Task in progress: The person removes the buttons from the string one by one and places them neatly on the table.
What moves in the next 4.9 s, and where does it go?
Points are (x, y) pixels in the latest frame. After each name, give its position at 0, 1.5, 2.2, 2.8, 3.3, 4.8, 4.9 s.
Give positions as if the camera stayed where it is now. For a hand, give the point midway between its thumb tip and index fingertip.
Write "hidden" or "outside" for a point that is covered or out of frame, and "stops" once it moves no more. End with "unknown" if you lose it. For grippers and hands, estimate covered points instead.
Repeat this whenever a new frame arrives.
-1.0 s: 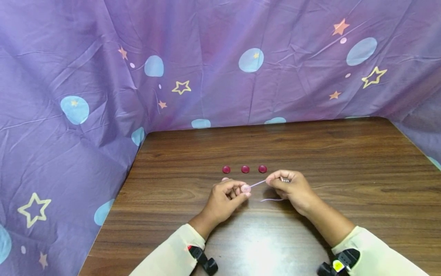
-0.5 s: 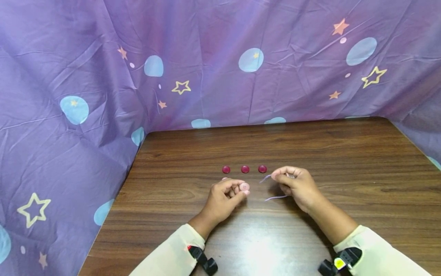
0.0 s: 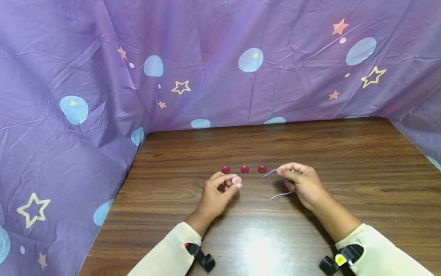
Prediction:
light pink button: (236, 180) (238, 184) (239, 183) (242, 183) (245, 182) stops
left hand: (245, 180) (245, 184) (247, 183) (250, 183) (252, 182) (253, 175) (253, 175)
right hand: (283, 171) (285, 171) (292, 174) (304, 170) (296, 172) (291, 175) (291, 175)

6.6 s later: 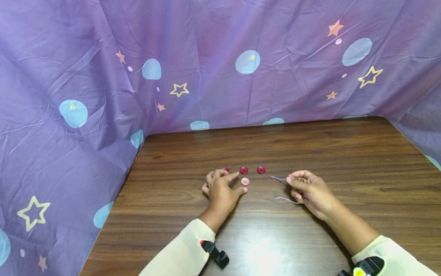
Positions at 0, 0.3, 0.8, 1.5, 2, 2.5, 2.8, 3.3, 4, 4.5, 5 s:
light pink button: hidden (288, 181) (286, 181) (283, 179) (280, 181) (273, 187) (270, 190) (268, 192) (267, 194) stops
lilac string with buttons: (292, 182) (295, 182) (294, 183) (292, 182) (289, 184) (284, 190) (283, 193) (282, 195) stops
left hand: (249, 180) (249, 178) (254, 178) (261, 181) (266, 185) (269, 188) (271, 190) (271, 191) stops
right hand: (292, 178) (290, 180) (288, 180) (287, 179) (284, 180) (277, 187) (274, 190) (273, 192) stops

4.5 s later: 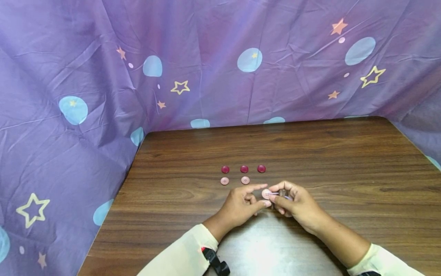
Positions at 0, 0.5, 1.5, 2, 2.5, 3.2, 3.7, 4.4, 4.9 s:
light pink button: (267, 194) (265, 195) (265, 194) (264, 194) (264, 192) (263, 192) (263, 191) (260, 184) (260, 183)
lilac string with buttons: (280, 196) (280, 196) (281, 195) (283, 193) (287, 192) (298, 185) (302, 183) stops
left hand: (273, 193) (273, 193) (272, 194) (272, 193) (271, 192) (270, 191) (270, 190) (267, 184) (266, 182)
right hand: (272, 194) (272, 194) (274, 193) (276, 193) (280, 189) (288, 181) (292, 178) (295, 178) (303, 177)

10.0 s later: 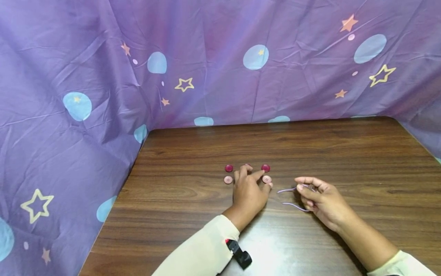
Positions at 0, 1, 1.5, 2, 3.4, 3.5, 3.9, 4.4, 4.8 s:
translucent gray button: hidden hidden (278, 190) (262, 192) (255, 196) (254, 196) stops
lilac string with buttons: (305, 189) (300, 191) (288, 194) (273, 193) (268, 197) stops
left hand: (272, 177) (254, 183) (256, 189) (255, 192) (259, 194) (259, 195) stops
right hand: (299, 184) (294, 187) (280, 188) (267, 191) (263, 197) (262, 197) (261, 199) (262, 200) (264, 199)

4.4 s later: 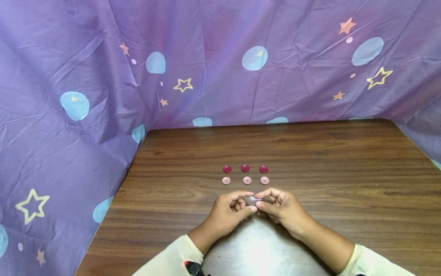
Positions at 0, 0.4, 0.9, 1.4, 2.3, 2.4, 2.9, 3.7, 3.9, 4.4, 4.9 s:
translucent gray button: (252, 200) (251, 200) (251, 199) (250, 199) (249, 198) (249, 198) (245, 195) (237, 190) (233, 186) (231, 184) (229, 186)
lilac string with buttons: (265, 200) (265, 200) (267, 199) (267, 199) (270, 197) stops
left hand: (260, 200) (259, 199) (259, 199) (258, 199) (257, 198) (257, 198) (254, 195) (246, 189) (242, 186) (239, 184) (237, 184)
right hand: (260, 201) (263, 200) (262, 199) (263, 199) (268, 195) (268, 195) (271, 192) (273, 191) (272, 191) stops

